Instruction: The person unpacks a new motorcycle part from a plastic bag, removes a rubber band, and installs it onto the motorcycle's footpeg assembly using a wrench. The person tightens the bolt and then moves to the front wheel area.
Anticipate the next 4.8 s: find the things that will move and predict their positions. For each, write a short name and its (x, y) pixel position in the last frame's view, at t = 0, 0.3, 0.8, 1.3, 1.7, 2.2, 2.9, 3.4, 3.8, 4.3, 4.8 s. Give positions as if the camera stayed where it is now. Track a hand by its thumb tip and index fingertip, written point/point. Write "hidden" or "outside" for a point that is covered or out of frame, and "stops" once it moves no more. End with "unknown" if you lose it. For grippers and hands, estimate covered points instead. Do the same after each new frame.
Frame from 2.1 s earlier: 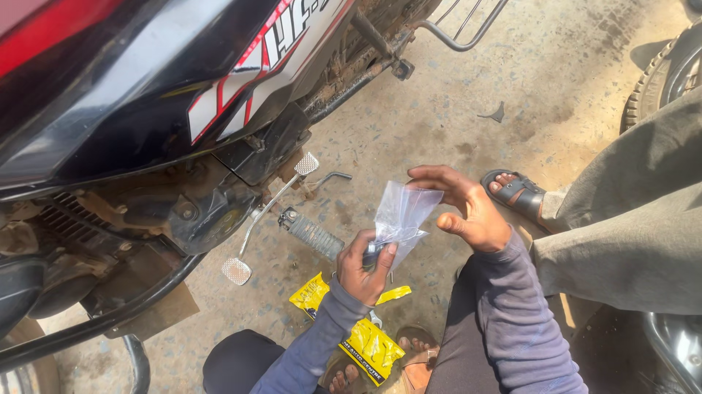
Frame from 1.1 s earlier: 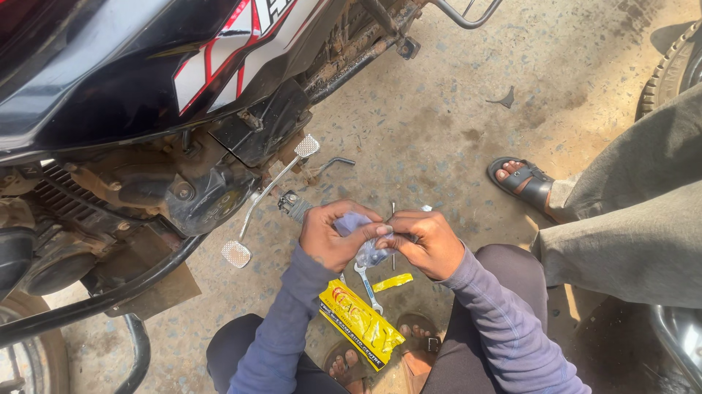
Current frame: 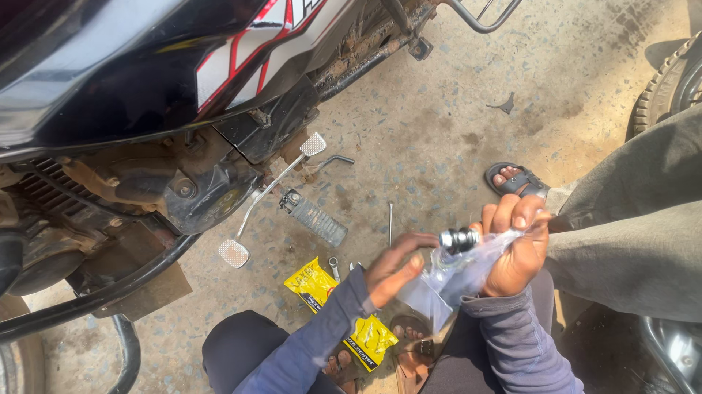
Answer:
clear plastic bag: (452, 276) (430, 261) (414, 248) (404, 232) (402, 335) (381, 331) stops
black metal side stand: (461, 246) (434, 224) (424, 219) (448, 191) (480, 175) (409, 254) (366, 223) (368, 224) (374, 224) (375, 223) (391, 226)
metal spring with hooks: hidden (433, 245) (424, 231) (456, 201) (505, 180) (423, 236) (388, 223) (400, 223) (411, 232) (422, 219) (446, 218)
yellow-green rubber band: hidden hidden (423, 222) (454, 188) (505, 171) (414, 236) (380, 218) (385, 223) (389, 229) (399, 211) (427, 208)
silver pivot bolt: (457, 239) (435, 202) (432, 190) (478, 157) (547, 150) (415, 194) (369, 174) (381, 177) (391, 178) (395, 178) (424, 197)
small silver nut: (444, 239) (424, 197) hidden hidden hidden hidden (358, 174) (370, 175) (381, 175) (388, 178) (424, 196)
left hand: (425, 267)/(437, 247) (411, 256)/(412, 255) (405, 236)/(403, 241) (394, 272)/(394, 239) (358, 330)/(359, 319) (402, 239)/(416, 240) (358, 212)/(374, 220) (365, 214)/(372, 216) (371, 214)/(378, 217) (374, 218)/(380, 200) (391, 228)/(398, 209)
right hand: (522, 210)/(517, 223) (497, 193)/(470, 215) (440, 191)/(423, 200) (490, 149)/(467, 160) (564, 143)/(532, 149) (417, 191)/(408, 193) (387, 224)/(390, 217) (397, 228)/(392, 218) (387, 256)/(391, 239) (403, 221)/(408, 224) (430, 218)/(421, 219)

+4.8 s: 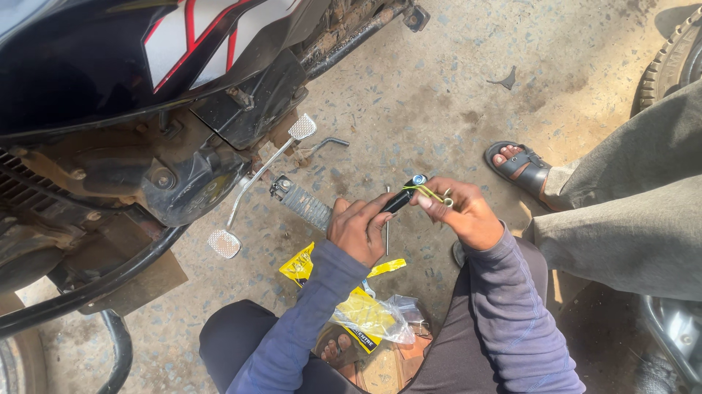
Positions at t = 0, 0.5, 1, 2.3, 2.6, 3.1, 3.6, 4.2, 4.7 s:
black metal side stand: (385, 211) (389, 213) (348, 204) (360, 221) (351, 222) (349, 225) (355, 227) (359, 230) (372, 228)
metal spring with hooks: (442, 201) (464, 202) (435, 213) (377, 204) (378, 204) (378, 205) (385, 213) (389, 210) (408, 206)
yellow-green rubber band: (422, 192) (440, 205) (414, 193) (379, 199) (388, 197) (373, 197) (386, 203) (394, 203) (411, 201)
silver pivot bolt: (419, 181) (433, 196) (349, 144) (358, 190) (343, 187) (338, 184) (355, 189) (360, 199) (388, 212)
small silver nut: (419, 180) (434, 196) (361, 145) (368, 195) (352, 193) (345, 189) (362, 194) (369, 206) (398, 220)
left hand: (385, 214)/(392, 194) (396, 223)/(401, 197) (341, 191)/(354, 176) (383, 213)/(375, 201) (383, 218)/(373, 205) (386, 223)/(378, 214) (394, 230)/(388, 220) (385, 226)/(391, 213) (395, 227)/(400, 207)
right hand: (425, 202)/(416, 204) (451, 178)/(433, 182) (439, 178)/(407, 168) (402, 205)/(381, 194) (401, 209)/(399, 198) (451, 172)/(443, 187) (394, 211)/(394, 209) (409, 196)/(402, 207) (427, 192)/(421, 196)

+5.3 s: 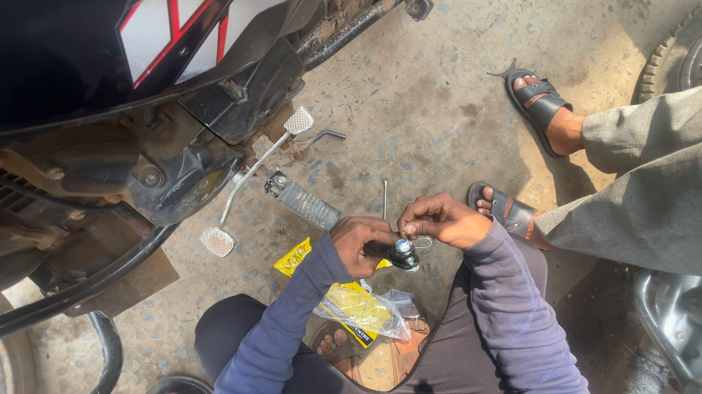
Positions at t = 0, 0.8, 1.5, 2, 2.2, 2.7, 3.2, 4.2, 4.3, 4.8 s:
black metal side stand: (384, 252) (345, 231) (355, 229) (371, 220) (363, 221) (356, 263) (349, 269) (358, 265) (360, 265) (368, 266)
metal spring with hooks: (417, 238) (369, 206) (380, 211) (404, 205) (383, 238) hidden hidden hidden hidden hidden
yellow-green rubber band: (404, 233) (421, 215) (444, 176) (347, 188) stops
silver pivot bolt: (405, 252) (322, 206) (343, 204) (401, 189) (394, 189) (346, 212) (329, 220) (348, 220) (349, 219) (369, 213)
small silver nut: (404, 247) (328, 212) (355, 208) (408, 192) (402, 196) (356, 203) (343, 212) (361, 212) (362, 212) hidden
left hand: (375, 260)/(398, 243) (376, 214)/(372, 204) (392, 221)/(375, 217) (393, 220)/(374, 191) (374, 215)/(369, 182) (314, 202)/(363, 222) (291, 210)/(348, 237) (309, 207)/(360, 239) (311, 207)/(362, 240) (342, 211)/(388, 231)
right hand: (408, 231)/(403, 231) (441, 206)/(435, 213) (437, 202)/(436, 182) (404, 186)/(398, 181) (371, 209)/(374, 205) (368, 173)/(359, 184) (357, 212)/(352, 200) (366, 220)/(360, 207) (365, 213)/(360, 200) (377, 198)/(376, 189)

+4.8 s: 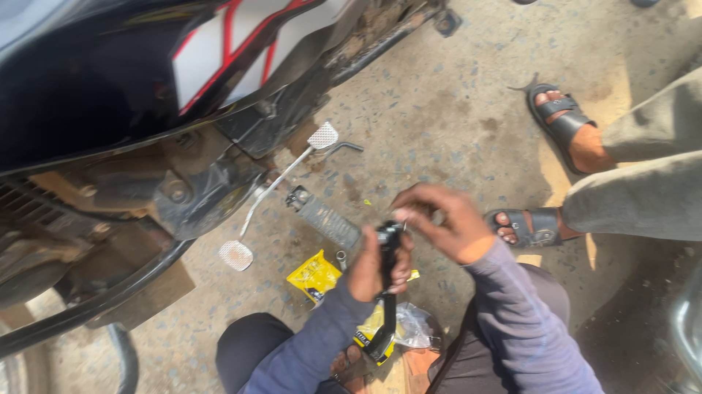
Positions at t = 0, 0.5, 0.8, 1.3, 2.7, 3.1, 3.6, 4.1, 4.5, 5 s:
black metal side stand: (388, 285) (400, 315) (375, 333) (363, 383) (465, 337) (436, 304) (476, 317) (391, 260) (377, 298) (386, 293)
silver pivot bolt: (391, 230) hidden hidden hidden (458, 314) (422, 279) (469, 286) (345, 227) (365, 242) (379, 241)
left hand: (363, 226)/(409, 249) (403, 267)/(388, 253) (367, 302)/(345, 275) (360, 348)/(338, 324) (204, 200)/(185, 195) (216, 199)/(189, 188) (303, 245)/(303, 214) (348, 261)/(351, 225) (354, 246)/(365, 227) (373, 249)/(379, 230)
right hand: (401, 215)/(400, 206) (380, 256)/(390, 247) (359, 279)/(368, 267) (351, 324)/(354, 311) (465, 336)/(465, 332) (442, 315)/(443, 308) (468, 314)/(469, 308) (408, 277)/(398, 254) (384, 264)/(394, 255) (390, 253)/(393, 238)

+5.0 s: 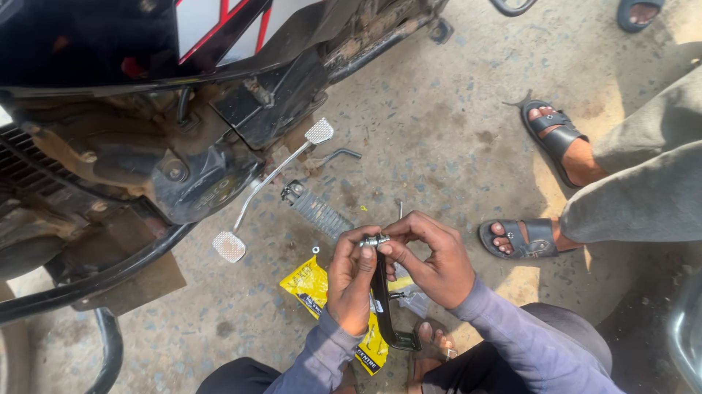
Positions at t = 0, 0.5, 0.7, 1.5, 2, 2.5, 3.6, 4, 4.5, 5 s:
black metal side stand: (381, 293) (374, 304) (378, 303) (381, 309) (378, 304) (377, 274) (374, 277) (374, 278) (377, 277) (384, 298)
silver pivot bolt: (374, 240) (376, 253) (374, 250) (378, 254) (375, 250) (396, 248) (394, 252) (394, 252) (394, 254) (399, 251)
left hand: (369, 248)/(376, 230) (354, 253)/(369, 238) (358, 252)/(371, 237) (355, 251)/(373, 238) (352, 252)/(362, 245) (388, 275)/(367, 257) (381, 276)/(368, 258) (381, 275)/(368, 257) (380, 275)/(367, 259) (381, 266)/(374, 248)
right hand: (385, 252)/(388, 237) (384, 264)/(384, 249) (383, 261)/(386, 248) (379, 272)/(388, 243) (382, 265)/(390, 246) (404, 257)/(400, 238) (403, 259)/(398, 241) (403, 254)/(399, 240) (398, 264)/(396, 246) (403, 261)/(403, 242)

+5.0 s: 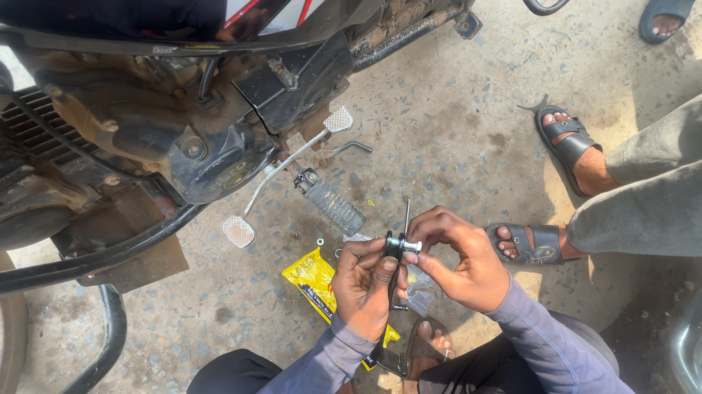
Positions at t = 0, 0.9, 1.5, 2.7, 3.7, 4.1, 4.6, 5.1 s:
black metal side stand: (392, 293) (411, 285) (389, 223) (335, 182) (341, 196) (343, 197) stops
silver pivot bolt: (410, 246) hidden hidden (332, 146) hidden hidden (321, 149) (321, 149)
left hand: (391, 261)/(383, 243) (399, 224)/(407, 213) (374, 196)/(380, 192) (326, 161)/(323, 149) (318, 160)/(322, 156) (322, 163)/(323, 161) (324, 158)/(323, 160) (321, 165)/(322, 162)
right hand: (413, 257)/(415, 237) (431, 223)/(419, 233) (392, 204)/(385, 217) (333, 154)/(334, 141) (318, 153)/(330, 143) (315, 157)/(334, 150) stops

